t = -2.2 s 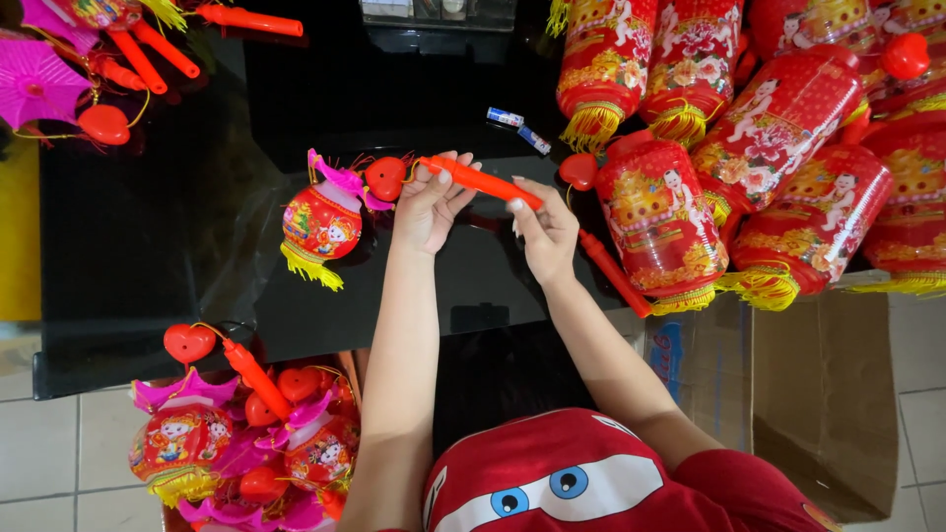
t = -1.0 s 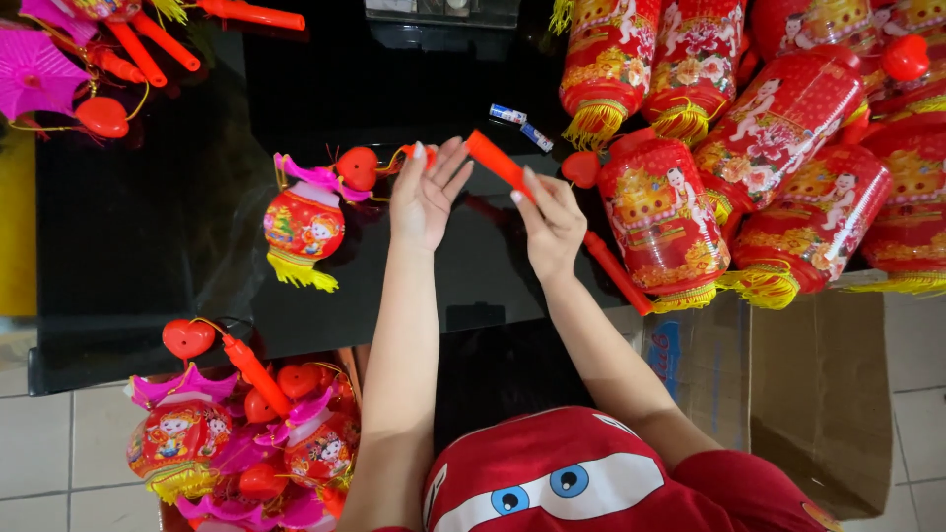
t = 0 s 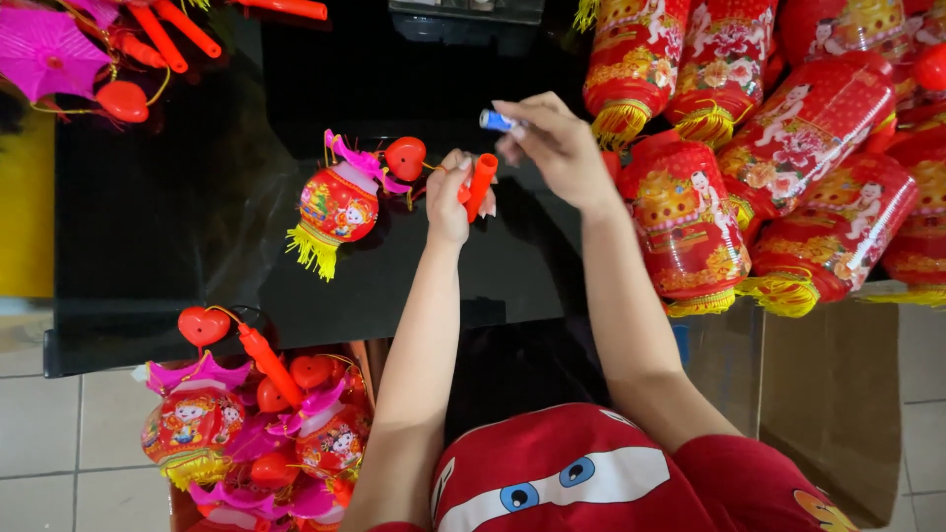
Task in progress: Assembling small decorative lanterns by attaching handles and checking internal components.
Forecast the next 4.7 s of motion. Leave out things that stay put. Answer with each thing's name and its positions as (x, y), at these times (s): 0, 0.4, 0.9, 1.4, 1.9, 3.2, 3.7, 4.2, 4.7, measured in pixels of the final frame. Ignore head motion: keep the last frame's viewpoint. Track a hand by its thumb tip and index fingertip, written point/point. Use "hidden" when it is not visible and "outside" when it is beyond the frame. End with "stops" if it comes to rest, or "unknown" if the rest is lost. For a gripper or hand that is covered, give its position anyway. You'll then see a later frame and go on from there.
red plastic lantern handle tube: (477, 188) (481, 193) (482, 192) (481, 193) (484, 192) (504, 193) (495, 183) stops
blue and white AA battery: (498, 121) (501, 158) hidden hidden hidden hidden hidden hidden hidden
blue and white AA battery: hidden hidden hidden (527, 129) (504, 156) (475, 164) hidden hidden hidden
left hand: (467, 162)/(474, 183) (478, 165)/(474, 191) (479, 163)/(473, 192) (479, 163)/(488, 187) (482, 165)/(485, 190) (449, 146)/(456, 133) (468, 153)/(467, 136) stops
right hand: (512, 132)/(497, 103) (516, 149)/(509, 132) (512, 152)/(511, 116) (534, 136)/(531, 105) (506, 161)/(514, 133) (491, 199)/(498, 171) (498, 190)/(494, 176) (483, 198)/(503, 173) (490, 198)/(499, 174)

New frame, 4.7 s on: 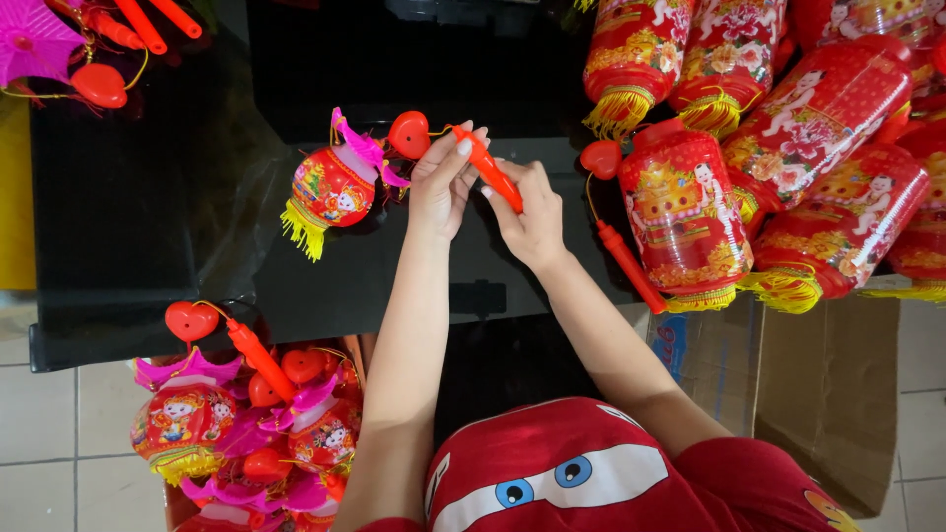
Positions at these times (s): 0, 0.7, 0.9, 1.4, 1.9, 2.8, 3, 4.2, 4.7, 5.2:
small round red lantern with pink roof, heart and yellow tassel: (334, 186) (334, 186) (333, 185) (334, 184) (349, 172) (371, 175) (375, 160) (420, 182) stops
red plastic lantern handle tube: (495, 177) (494, 180) (492, 175) (496, 183) (506, 197) (514, 189) (517, 187) (525, 202) stops
left hand: (469, 145)/(467, 123) (467, 146)/(467, 122) (467, 145)/(466, 122) (470, 148)/(471, 125) (475, 158)/(485, 133) (468, 223)/(432, 165) (423, 188)/(341, 102) (374, 177)/(395, 161) (381, 178)/(399, 159) (377, 174)/(401, 156)
right hand: (486, 190)/(496, 164) (477, 196)/(501, 157) (494, 185)/(486, 161) (505, 177)/(488, 169) (513, 174)/(489, 192) (508, 187)/(504, 169) (520, 173)/(503, 164) (533, 193)/(501, 193) (528, 191)/(497, 187) (521, 192)/(494, 193)

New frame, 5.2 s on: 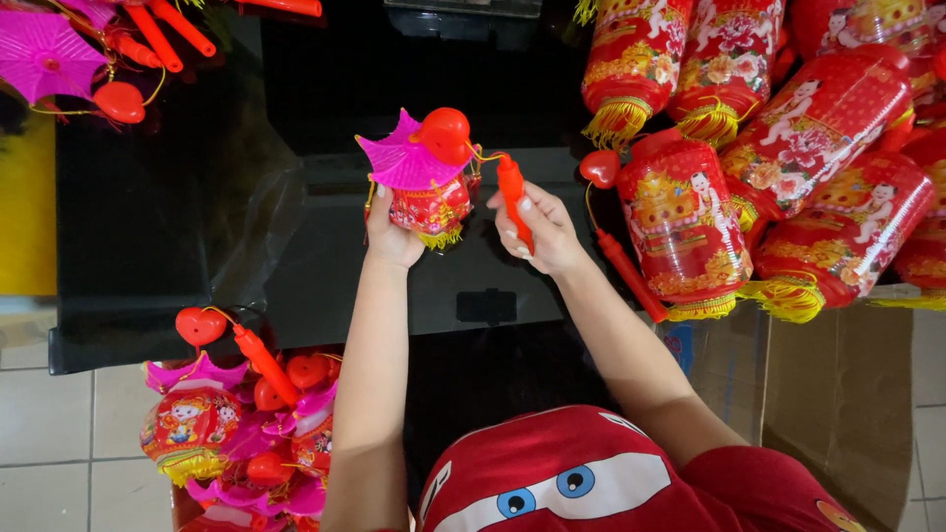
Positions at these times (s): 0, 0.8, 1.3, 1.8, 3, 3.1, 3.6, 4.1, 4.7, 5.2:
small round red lantern with pink roof, heart and yellow tassel: (424, 192) (431, 194) (452, 182) (477, 179) (466, 176) (451, 168) (440, 163) (445, 171) stops
red plastic lantern handle tube: (516, 208) (514, 213) (526, 186) (528, 178) (525, 184) (522, 183) (528, 180) (519, 189) stops
left hand: (380, 184)/(404, 166) (385, 182)/(410, 164) (443, 207)/(429, 153) (446, 214)/(415, 145) (489, 221)/(448, 159) (477, 215)/(433, 158) (467, 197)/(391, 135) (466, 207)/(422, 149) (448, 204)/(423, 149) (443, 205)/(424, 151)
right hand: (519, 200)/(492, 202) (516, 203)/(490, 198) (489, 224)/(503, 178) (472, 221)/(507, 154) (472, 221)/(513, 148) (477, 220)/(507, 145) (535, 169)/(510, 159) (525, 180)/(500, 171) stops

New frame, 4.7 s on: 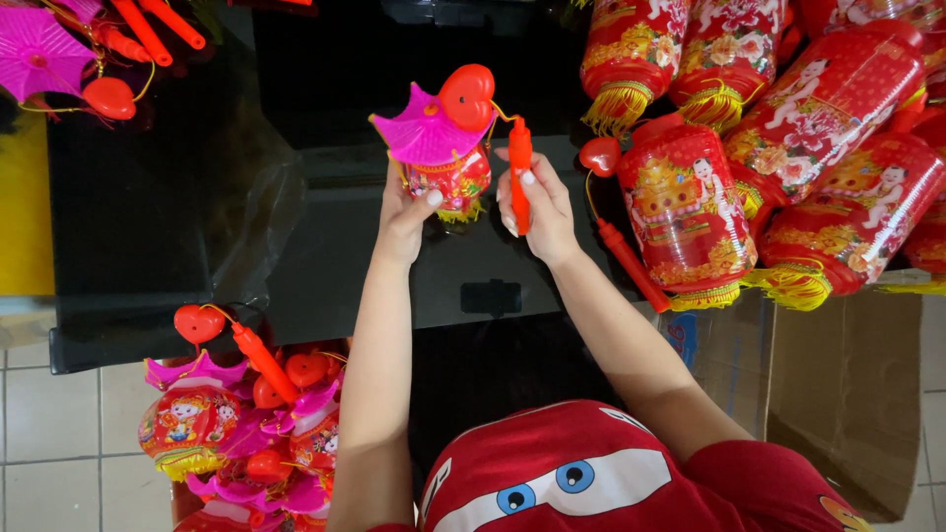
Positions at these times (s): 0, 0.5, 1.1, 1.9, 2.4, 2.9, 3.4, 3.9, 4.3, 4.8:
small round red lantern with pink roof, heart and yellow tassel: (443, 166) (443, 164) (478, 184) (507, 157) (518, 153) (531, 152) (529, 155) (471, 171) (469, 160) (442, 169)
red plastic lantern handle tube: (520, 183) (522, 180) (530, 202) (535, 208) (538, 211) (555, 208) (555, 206) (534, 171) (534, 163) (525, 165)
left hand: (444, 196)/(417, 139) (439, 196)/(419, 141) (477, 230)/(420, 127) (477, 218)/(477, 194) (476, 205)/(470, 181) (441, 177)/(434, 172) (448, 180)/(429, 153) (475, 217)/(455, 161) (472, 209)/(446, 149) (459, 192)/(412, 143)
right hand: (525, 172)/(502, 154) (527, 171)/(501, 162) (487, 218)/(513, 146) (538, 172)/(536, 163) (570, 157)/(539, 151) (552, 173)/(543, 146) (532, 186)/(543, 139) (519, 198)/(522, 134) (503, 174)/(516, 132) (497, 179)/(498, 164)

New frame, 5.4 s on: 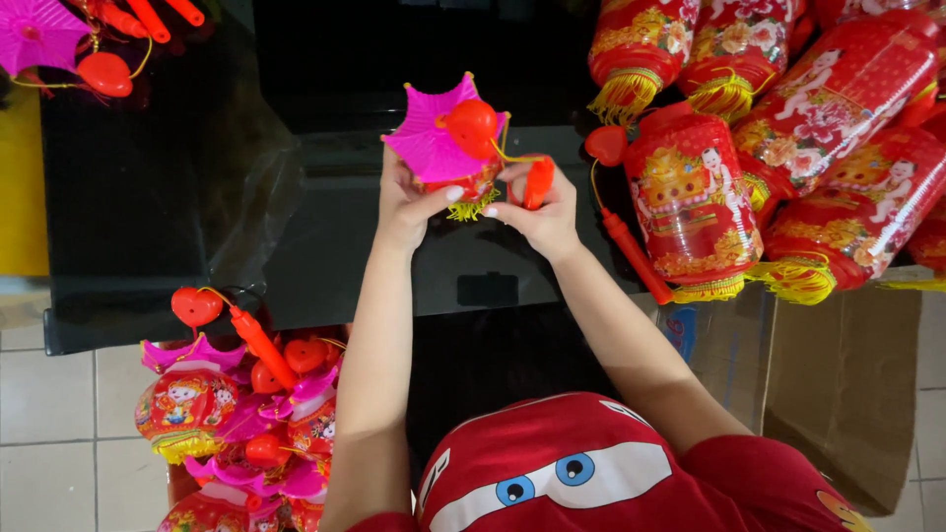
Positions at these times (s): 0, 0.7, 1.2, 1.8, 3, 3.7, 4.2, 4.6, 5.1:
small round red lantern with pink roof, heart and yellow tassel: (454, 155) (435, 155) (430, 171) (417, 214) (370, 206) (334, 220) stops
red plastic lantern handle tube: (537, 186) (515, 178) (527, 174) (518, 209) (500, 214) (517, 209) (519, 211) stops
left hand: (465, 192)/(420, 128) (442, 181)/(403, 127) (428, 161)/(384, 123) (428, 200)/(363, 189) (474, 190)/(480, 171) (469, 195)/(471, 175) stops
right hand: (483, 208)/(504, 171) (483, 203)/(486, 190) (538, 152)/(494, 152) (513, 184)/(489, 192) (525, 240)/(502, 226) (538, 220)/(536, 207) (535, 228)/(539, 207) stops

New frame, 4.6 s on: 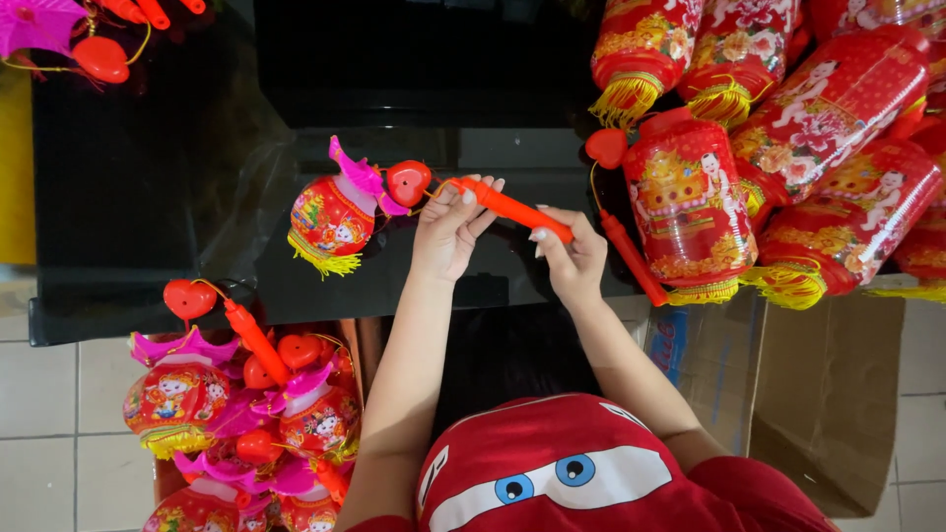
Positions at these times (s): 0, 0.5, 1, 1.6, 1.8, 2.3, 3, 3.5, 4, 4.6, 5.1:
small round red lantern with pink roof, heart and yellow tassel: (333, 217) (332, 217) (334, 217) (331, 218) (307, 221) (325, 216) stops
red plastic lantern handle tube: (525, 216) (525, 214) (519, 226) (516, 231) (516, 236) (524, 184) (518, 206) (508, 226) (533, 171) (545, 234) (515, 224)
blue and white AA battery: hidden hidden hidden hidden hidden hidden (485, 215) hidden hidden (514, 163) (514, 163)
blue and white AA battery: hidden hidden hidden hidden (466, 205) (469, 218) (470, 211) hidden hidden (507, 188) hidden
left hand: (472, 192)/(476, 175) (469, 193)/(473, 175) (464, 189)/(473, 180) (474, 188)/(475, 190) (463, 176)/(467, 191) (458, 174)/(476, 186) (449, 173)/(471, 181) (450, 180)/(469, 191) (433, 182)/(459, 191) (453, 184)/(472, 172) (464, 189)/(477, 173)
right hand: (536, 228)/(540, 212) (542, 228)/(539, 208) (524, 245)/(532, 227) (530, 251)/(525, 246) (535, 251)/(529, 246) (517, 184)/(518, 169) (484, 219)/(494, 189) (474, 214)/(474, 194) (525, 180)/(517, 157) (541, 238)/(544, 206) (518, 237)/(519, 234)

